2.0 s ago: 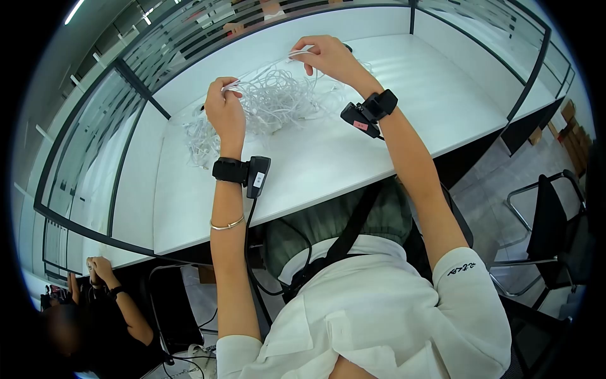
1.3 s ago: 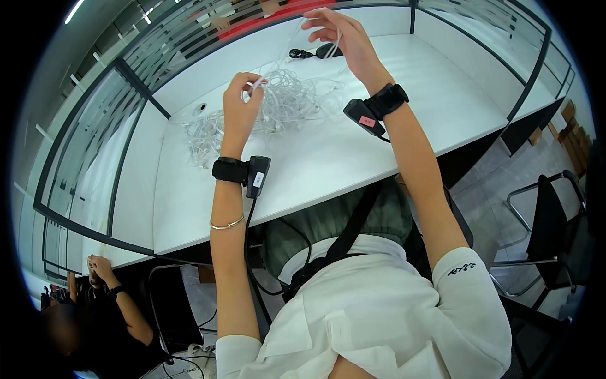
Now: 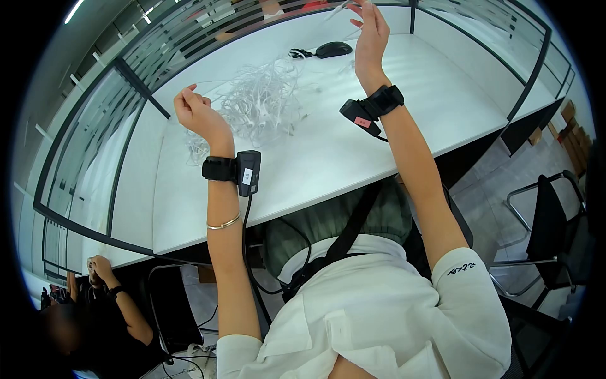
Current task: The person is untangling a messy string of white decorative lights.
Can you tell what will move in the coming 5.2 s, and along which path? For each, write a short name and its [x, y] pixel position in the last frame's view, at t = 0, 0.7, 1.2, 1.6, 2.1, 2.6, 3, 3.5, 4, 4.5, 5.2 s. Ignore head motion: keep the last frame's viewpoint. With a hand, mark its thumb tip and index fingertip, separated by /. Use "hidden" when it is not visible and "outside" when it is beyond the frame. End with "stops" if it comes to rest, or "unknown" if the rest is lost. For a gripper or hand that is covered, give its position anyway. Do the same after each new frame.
large tangle of white cords: [261, 102] [266, 112] [277, 105] [286, 104] [293, 97] [276, 123] [272, 119] [274, 114] [273, 120] [273, 117] [269, 122]
left hand: [185, 91]/[196, 88] [201, 89]/[202, 83] [246, 80]/[248, 69] [290, 102]/[295, 75] [310, 88]/[306, 65] [207, 57]/[227, 80] [179, 61]/[197, 83] [199, 71]/[207, 90] [195, 76]/[205, 95] stops
right hand: [371, 4]/outside [363, 0]/[342, 6] outside outside outside/[273, 29] [278, 112]/[274, 104] [267, 84]/[267, 86] [268, 86]/[264, 84] [272, 101]/[268, 95] [282, 86]/[275, 74] [269, 108]/[268, 103]

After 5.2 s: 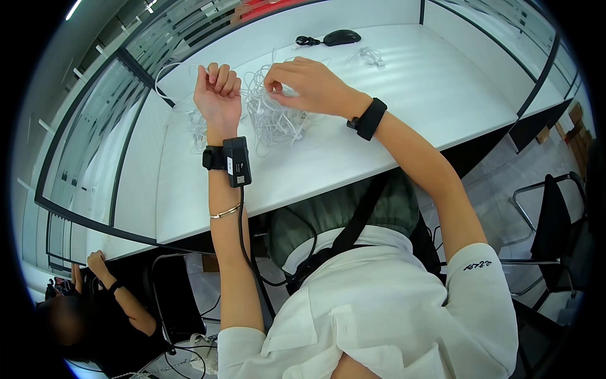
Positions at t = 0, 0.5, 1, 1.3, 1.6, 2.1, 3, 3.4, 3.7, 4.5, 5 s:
large tangle of white cords: [277, 109] [278, 111] [282, 109] [280, 111] [278, 113] [284, 108] [286, 106] [286, 107] [288, 109] [295, 109] [296, 108]
right hand: [277, 95]/[276, 90] [275, 105]/[272, 99] [272, 86]/[274, 81] [270, 109]/[258, 103] [272, 115]/[274, 106] [279, 86]/[289, 82] [290, 76]/[275, 74] [286, 90]/[275, 80] [288, 92]/[276, 78] [293, 78]/[283, 63] [293, 75]/[290, 55]

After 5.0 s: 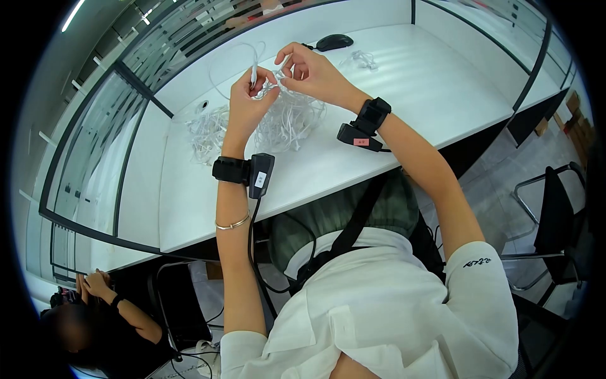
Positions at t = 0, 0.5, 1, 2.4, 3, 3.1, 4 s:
left hand: [275, 91]/[272, 82] [273, 89]/[269, 79] [275, 85]/[267, 86] [265, 83]/[269, 84] [264, 80]/[263, 79] [264, 80]/[264, 78] [277, 83]/[270, 76]
right hand: [284, 84]/[280, 64] [280, 80]/[276, 54] [280, 81]/[273, 58] [284, 89]/[282, 83] [285, 69]/[288, 67] [284, 75]/[287, 74] [285, 71]/[290, 73]

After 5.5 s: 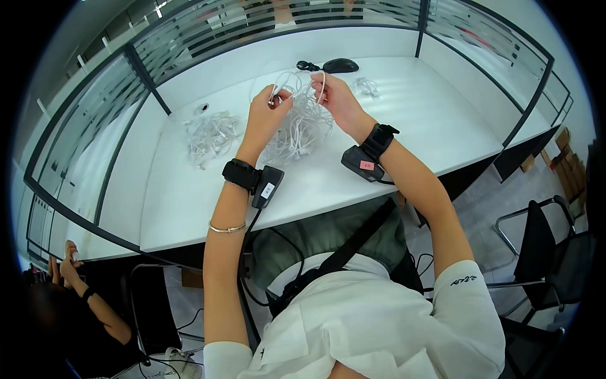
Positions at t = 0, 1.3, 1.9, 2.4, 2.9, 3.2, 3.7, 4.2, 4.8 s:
left hand: [290, 100]/[288, 97] [284, 97]/[284, 93] [285, 96]/[271, 65] [274, 60]/[266, 31] [314, 102]/[332, 72] [290, 86]/[318, 88] [268, 63]/[301, 69] [278, 88]/[298, 71] [286, 99]/[301, 75]
right hand: [314, 75]/[313, 82] [313, 84]/[300, 77] [310, 83]/[301, 71] [295, 65]/[284, 40] [265, 106]/[238, 86] [272, 95]/[251, 100] [261, 64]/[238, 80] [274, 88]/[250, 103] [275, 96]/[251, 106]

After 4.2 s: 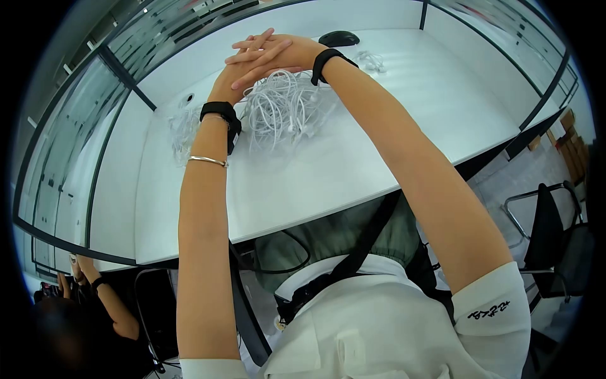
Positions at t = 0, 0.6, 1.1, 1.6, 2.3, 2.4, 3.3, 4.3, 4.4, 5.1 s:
large tangle of white cords: [287, 109] [287, 109] [287, 109] [296, 113] [306, 96] [313, 98] [307, 86] [298, 88] [294, 91] [303, 94]
left hand: [269, 68]/[291, 46] [279, 79]/[294, 50] [248, 65]/[251, 45] [272, 86]/[270, 83] [273, 89]/[265, 65] [291, 111]/[283, 71] [266, 75]/[265, 58] [239, 72]/[241, 71] [235, 73]/[236, 75] [257, 78]/[263, 44]
right hand: [264, 68]/[236, 88] [265, 78]/[237, 92] [274, 57]/[265, 42] [292, 74]/[300, 70] [310, 71]/[298, 50] [319, 94]/[297, 62] [314, 48]/[326, 69] [301, 62]/[284, 53] [294, 74]/[283, 67] [301, 57]/[306, 52]

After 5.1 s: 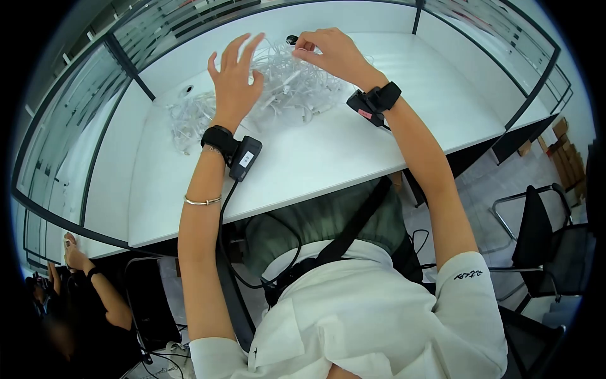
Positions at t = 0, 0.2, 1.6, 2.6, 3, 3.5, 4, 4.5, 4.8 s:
left hand: [255, 71]/[263, 40] [268, 73]/[278, 60] [282, 64]/[282, 59] [242, 51]/[242, 53] [232, 55]/[233, 56] [242, 51]/[249, 61] [253, 54]/[252, 59] [261, 56]/[262, 71] [266, 58]/[264, 67]
right hand: [296, 53]/[301, 49] [293, 52]/[297, 49] [292, 52]/[285, 46] [305, 53]/[291, 34] [302, 48]/[308, 48] [290, 81]/[294, 83] [288, 87]/[304, 84] [294, 93]/[301, 90] [303, 97]/[304, 95]

